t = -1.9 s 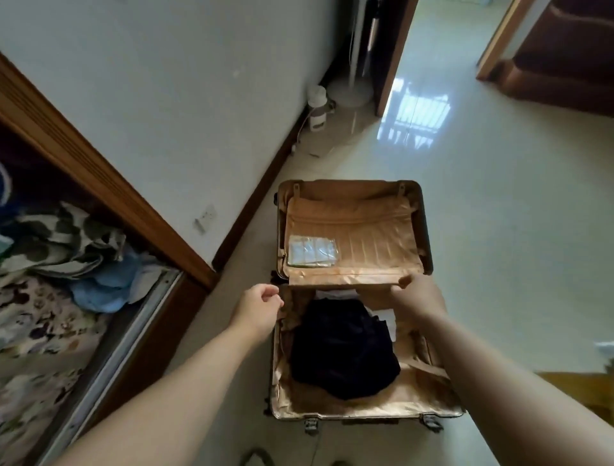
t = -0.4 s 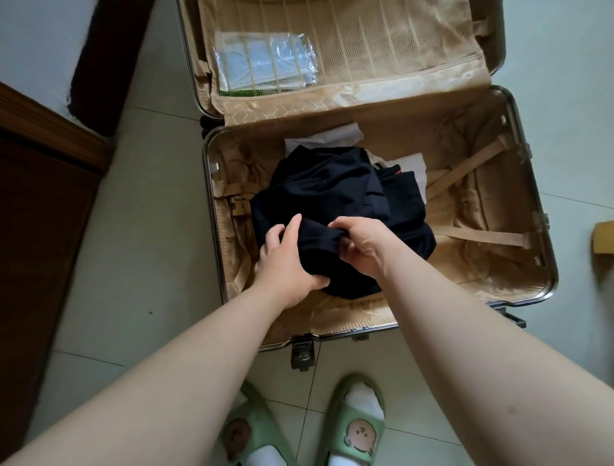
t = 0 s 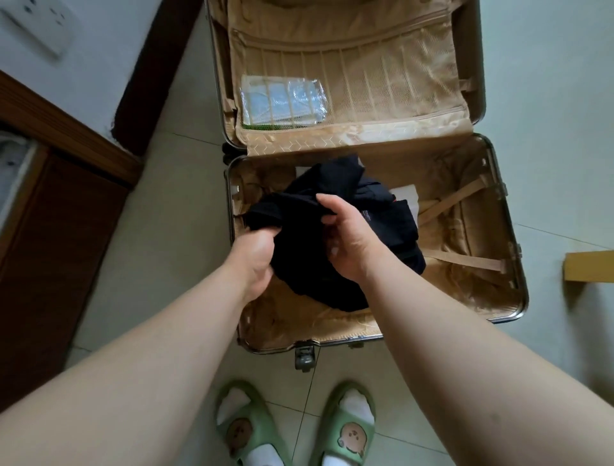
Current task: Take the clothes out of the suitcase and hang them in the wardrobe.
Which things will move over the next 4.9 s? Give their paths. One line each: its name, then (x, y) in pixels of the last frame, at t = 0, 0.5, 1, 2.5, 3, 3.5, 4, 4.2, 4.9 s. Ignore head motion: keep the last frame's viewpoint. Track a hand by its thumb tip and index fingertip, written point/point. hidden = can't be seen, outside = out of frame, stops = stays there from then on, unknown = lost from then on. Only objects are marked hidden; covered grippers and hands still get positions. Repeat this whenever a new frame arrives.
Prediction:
plain black trousers: (302, 231) (256, 238) (226, 151) hidden hidden hidden hidden hidden hidden
left hand: (283, 222)/(294, 219) (225, 217)/(265, 229) (168, 226)/(181, 234) unknown
right hand: (313, 199)/(309, 217) (290, 213)/(277, 217) outside/(273, 32) unknown

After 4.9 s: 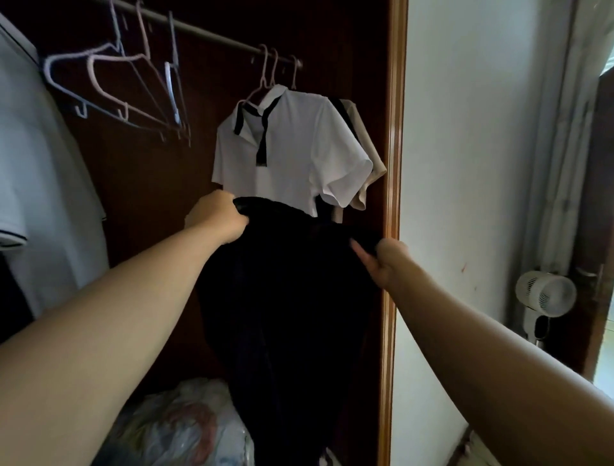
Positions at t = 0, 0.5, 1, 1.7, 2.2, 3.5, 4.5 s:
plain black trousers: (288, 317) (274, 331) (255, 323) (234, 273) (201, 247) (272, 283) (246, 304)
blue plastic hanger: (177, 91) (177, 91) (177, 91) (177, 91) (176, 92) (251, 164) (243, 167)
left hand: (246, 217)/(238, 221) (215, 250)/(211, 253) (246, 223)/(258, 223) (197, 192)/(194, 181) (185, 172)/(185, 172) (260, 173)/(272, 171) (229, 199)/(215, 212)
right hand: (369, 247)/(366, 239) (313, 237)/(326, 232) (258, 210)/(266, 225) (214, 115)/(220, 132) (155, 64)/(158, 70) (335, 214)/(330, 220) (324, 196)/(313, 201)

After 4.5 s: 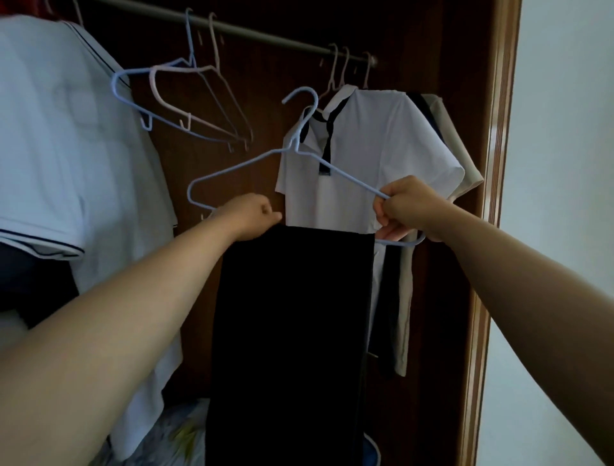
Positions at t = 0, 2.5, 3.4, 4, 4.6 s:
plain black trousers: (293, 336) (312, 212) (318, 220) stops
blue plastic hanger: (299, 178) (291, 107) (316, 112) hidden hidden
left hand: (283, 212)/(268, 226) (305, 207)/(303, 213) (321, 275)/(313, 265) outside outside
right hand: (394, 213)/(380, 220) (328, 93)/(329, 103) (412, 243)/(402, 247) outside outside

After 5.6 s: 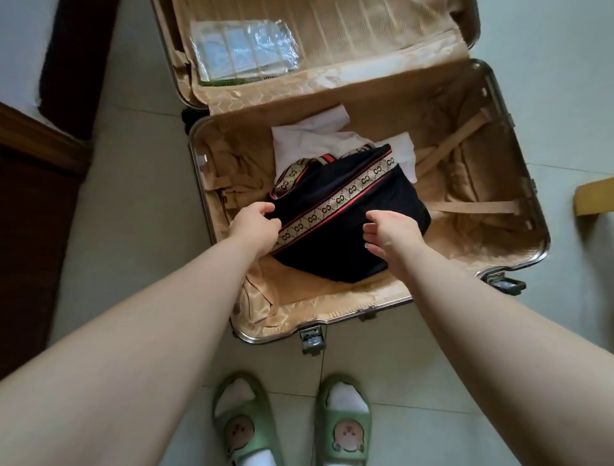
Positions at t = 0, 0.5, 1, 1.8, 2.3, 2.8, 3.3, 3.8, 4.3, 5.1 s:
dark track pants with beige and red stripes: (341, 213) (353, 217) (342, 220) hidden hidden hidden hidden hidden hidden hidden
left hand: (277, 218)/(273, 202) (321, 231)/(316, 215) (346, 267)/(352, 240) unknown
right hand: (369, 219)/(359, 220) (352, 219)/(350, 224) (355, 237)/(351, 226) unknown

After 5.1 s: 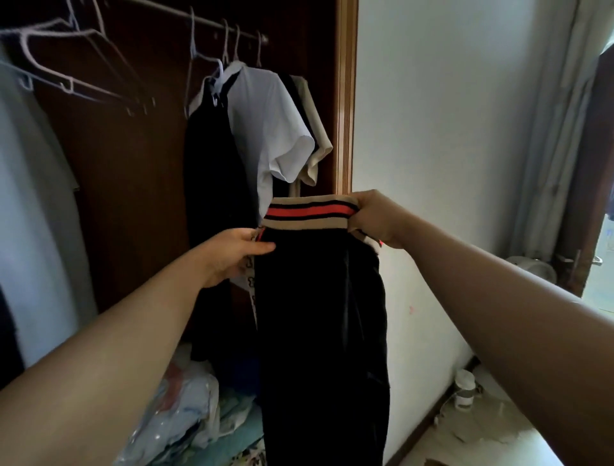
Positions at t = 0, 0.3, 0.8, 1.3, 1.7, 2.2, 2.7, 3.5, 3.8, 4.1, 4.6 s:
dark track pants with beige and red stripes: (324, 331) (287, 287) (244, 254) (174, 224) (141, 220) (111, 221) (112, 225) (170, 248) (204, 255) (224, 241) (213, 250)
pink plastic hanger: (86, 62) (86, 62) (86, 62) (86, 62) (86, 62) (75, 66) (105, 67) (190, 154) (184, 163) (202, 158) (158, 155)
left hand: (274, 246)/(282, 242) (254, 221)/(272, 218) (202, 165)/(214, 163) (148, 145)/(152, 135) (99, 140)/(104, 146) (93, 153)/(96, 160) (91, 159)/(92, 165) (146, 166)/(154, 158) (184, 163)/(192, 154) (234, 139)/(241, 128) (263, 128)/(268, 120)
right hand: (352, 230)/(336, 224) (289, 184)/(272, 174) (285, 156)/(271, 156) (202, 126)/(200, 127) (86, 53)/(84, 57) (54, 28)/(63, 40) (71, 51)/(78, 56) (214, 170)/(209, 177) (237, 195)/(244, 206) (269, 201)/(273, 210) (265, 200)/(265, 210)

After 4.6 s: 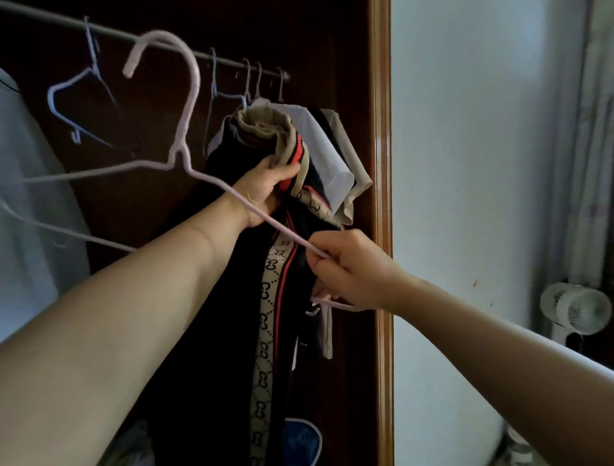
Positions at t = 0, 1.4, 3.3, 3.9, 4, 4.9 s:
dark track pants with beige and red stripes: (245, 312) (223, 313) (187, 216) (200, 217) (202, 218) (195, 229)
pink plastic hanger: (182, 207) (244, 169) (181, 95) (186, 94) (186, 101) (186, 109)
left hand: (301, 166)/(305, 156) (224, 248)/(243, 255) (173, 169)/(174, 177) (185, 174)/(189, 184) (186, 178)/(189, 186) (183, 191)/(180, 203)
right hand: (315, 255)/(318, 270) (302, 185)/(301, 197) (203, 88)/(200, 91) (203, 79)/(212, 90) (201, 84)/(211, 93) (214, 87)/(223, 101)

